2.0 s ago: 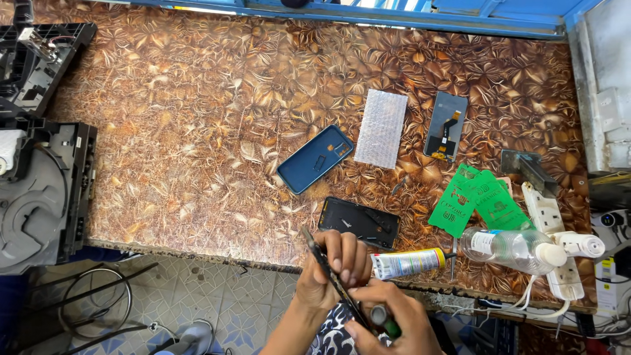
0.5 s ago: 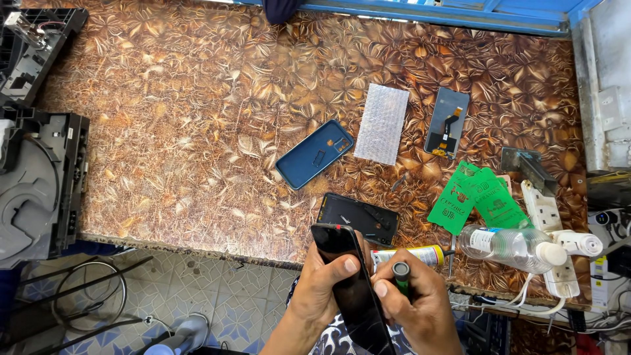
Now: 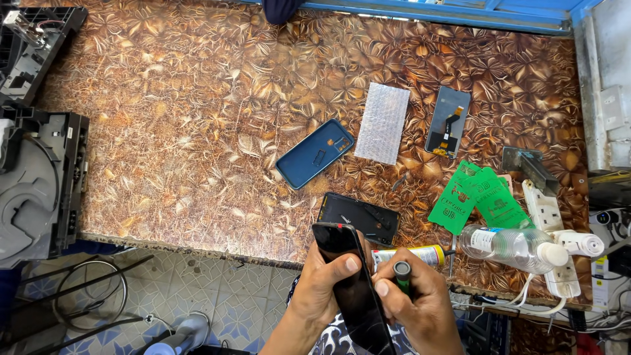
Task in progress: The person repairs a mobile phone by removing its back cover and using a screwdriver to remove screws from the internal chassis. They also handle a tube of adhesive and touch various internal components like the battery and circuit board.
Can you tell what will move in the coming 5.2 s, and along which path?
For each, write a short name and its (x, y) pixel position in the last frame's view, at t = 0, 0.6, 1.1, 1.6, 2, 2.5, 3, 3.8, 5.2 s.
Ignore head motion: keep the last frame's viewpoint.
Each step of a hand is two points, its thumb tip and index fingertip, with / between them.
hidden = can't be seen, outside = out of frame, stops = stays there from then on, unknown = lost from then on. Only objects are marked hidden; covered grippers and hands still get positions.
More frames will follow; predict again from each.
left hand: (359, 262)/(359, 259) (358, 260)/(359, 254) (360, 261)/(360, 242) (361, 259)/(359, 242) (363, 258)/(361, 244) (363, 258)/(360, 239) (363, 257)/(362, 237) (362, 256)/(361, 236) (362, 254)/(363, 232)

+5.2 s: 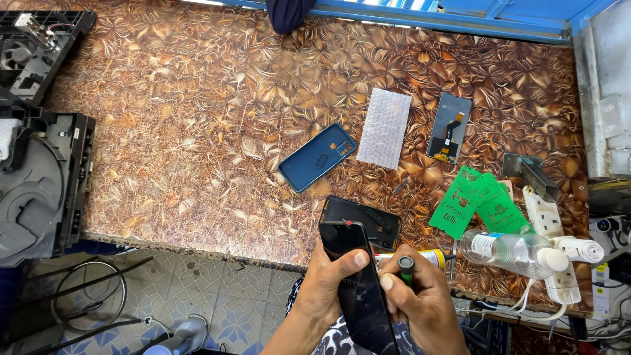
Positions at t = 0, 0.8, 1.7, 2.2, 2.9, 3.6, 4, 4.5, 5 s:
black smartphone with exposed battery: (359, 288) (367, 256) (378, 251) (367, 243) (349, 236) (327, 260) (316, 259) (297, 264) (304, 270)
green-handled screwdriver: (406, 272) (407, 242) (417, 245) (415, 246) (406, 289) (355, 343) (464, 275) (407, 233) (373, 226)
left hand: (365, 256)/(366, 235) (328, 212)/(364, 206) (337, 239)/(366, 224) (348, 249)/(352, 220) (298, 239)/(321, 203) (336, 253)/(337, 207) (305, 241)/(332, 214) (282, 245)/(315, 220) (297, 250)/(326, 229)
right hand: (384, 275)/(389, 287) (393, 245)/(388, 240) (407, 240)/(406, 239) (405, 248)/(395, 238) (385, 288)/(379, 258) (355, 351)/(341, 297) (445, 256)/(423, 260) (388, 228)/(383, 232) (364, 227)/(368, 224)

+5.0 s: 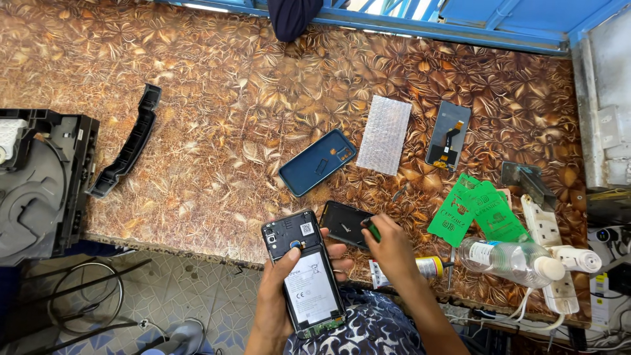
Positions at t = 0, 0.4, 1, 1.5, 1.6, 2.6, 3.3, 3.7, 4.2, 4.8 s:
black smartphone with exposed battery: (304, 273) (301, 274) (297, 275) (309, 282) (313, 285) (325, 288) (328, 289) stops
green-handled screwdriver: (373, 231) (355, 231) (351, 229) (389, 243) (401, 250) (369, 265) (362, 264) (360, 272) (363, 267) (363, 278)
left hand: (297, 252)/(326, 232) (281, 247)/(320, 231) (278, 247)/(315, 229) (292, 253)/(330, 240) (296, 254)/(336, 241) (304, 262)/(319, 253) (309, 265)/(327, 251) (308, 263)/(323, 251) (326, 269)/(330, 256) (336, 272)/(342, 263)
right hand: (364, 232)/(367, 229) (348, 235)/(354, 226) (351, 233)/(354, 233) (368, 239)/(360, 234) (376, 243)/(364, 241) (342, 264)/(335, 258) (337, 260)/(333, 258) (343, 264)/(331, 257) (341, 261)/(340, 260) (343, 270)/(339, 270)

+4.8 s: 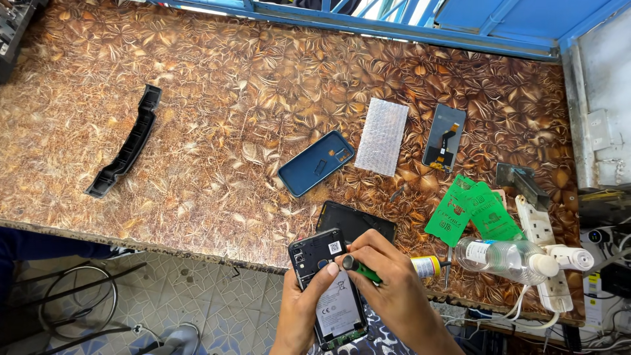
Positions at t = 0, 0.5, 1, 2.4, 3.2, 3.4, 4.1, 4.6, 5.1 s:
black smartphone with exposed battery: (329, 288) (334, 290) (337, 291) (338, 294) (341, 296) (342, 296) (341, 293) (341, 291) (340, 288)
green-handled screwdriver: (363, 271) (373, 275) (377, 273) (378, 283) (382, 269) (380, 269) (383, 264) (389, 262) (373, 277)
left hand: (335, 267)/(341, 259) (340, 269)/(343, 260) (340, 270)/(336, 263) (343, 271)/(343, 267) (348, 275)/(339, 269) (354, 274)/(350, 266) (349, 273)/(352, 267) (350, 271)/(352, 262) (348, 278)/(345, 263)
right hand: (343, 264)/(340, 264) (356, 268)/(345, 264) (360, 269)/(347, 264) (358, 273)/(347, 265) (362, 266)/(362, 254) (361, 266)/(364, 258) (365, 260)/(355, 260) (372, 255)/(360, 250) (359, 276)/(353, 262)

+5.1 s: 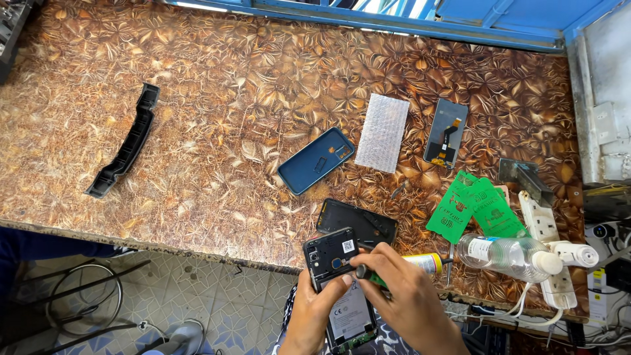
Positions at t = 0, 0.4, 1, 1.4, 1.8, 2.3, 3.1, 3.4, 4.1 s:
green-handled screwdriver: (373, 278) (376, 274) (395, 287) (428, 292) (420, 288) (406, 286) (386, 287) (398, 285) (398, 288)
left hand: (348, 278)/(345, 263) (351, 281)/(348, 265) (349, 271)/(351, 256) (350, 269)/(358, 260) (350, 269)/(359, 260) (351, 268)/(355, 261) (355, 270)/(357, 264) (354, 269)/(354, 262) (356, 273)/(354, 260)
right hand: (359, 277)/(352, 263) (358, 278)/(362, 262) (375, 285)/(360, 275) (436, 296)/(463, 287) (424, 293)/(449, 292) (400, 289)/(417, 288) (400, 302)/(390, 285) (412, 296)/(411, 278) (409, 300)/(409, 288)

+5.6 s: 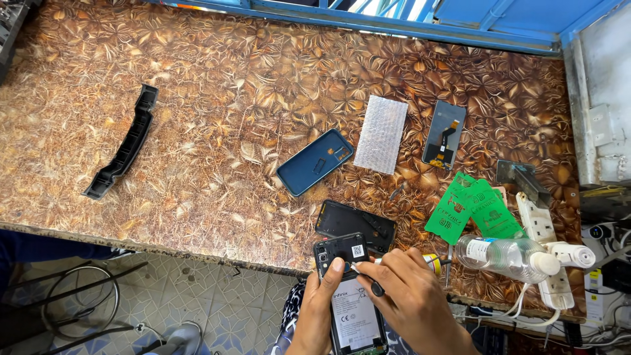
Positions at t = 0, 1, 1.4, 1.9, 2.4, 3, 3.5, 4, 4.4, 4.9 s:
green-handled screwdriver: (372, 283) (382, 291) (386, 295) (396, 293) (407, 295) (442, 309) (459, 285) (416, 295) (415, 295) (423, 296)
left hand: (337, 262)/(346, 263) (342, 266)/(349, 268) (358, 277)/(355, 264) (362, 276)/(361, 267) (362, 273)/(367, 261) (356, 268)/(365, 259) (353, 268)/(367, 260) (352, 268)/(365, 250) stops
right hand: (358, 278)/(360, 267) (380, 275)/(362, 268) (387, 291)/(362, 268) (378, 284)/(369, 268) (381, 284)/(374, 269) (463, 335)/(443, 296) (479, 299)/(459, 277) (412, 303)/(404, 289) (412, 301)/(403, 291) (423, 301)/(411, 289)

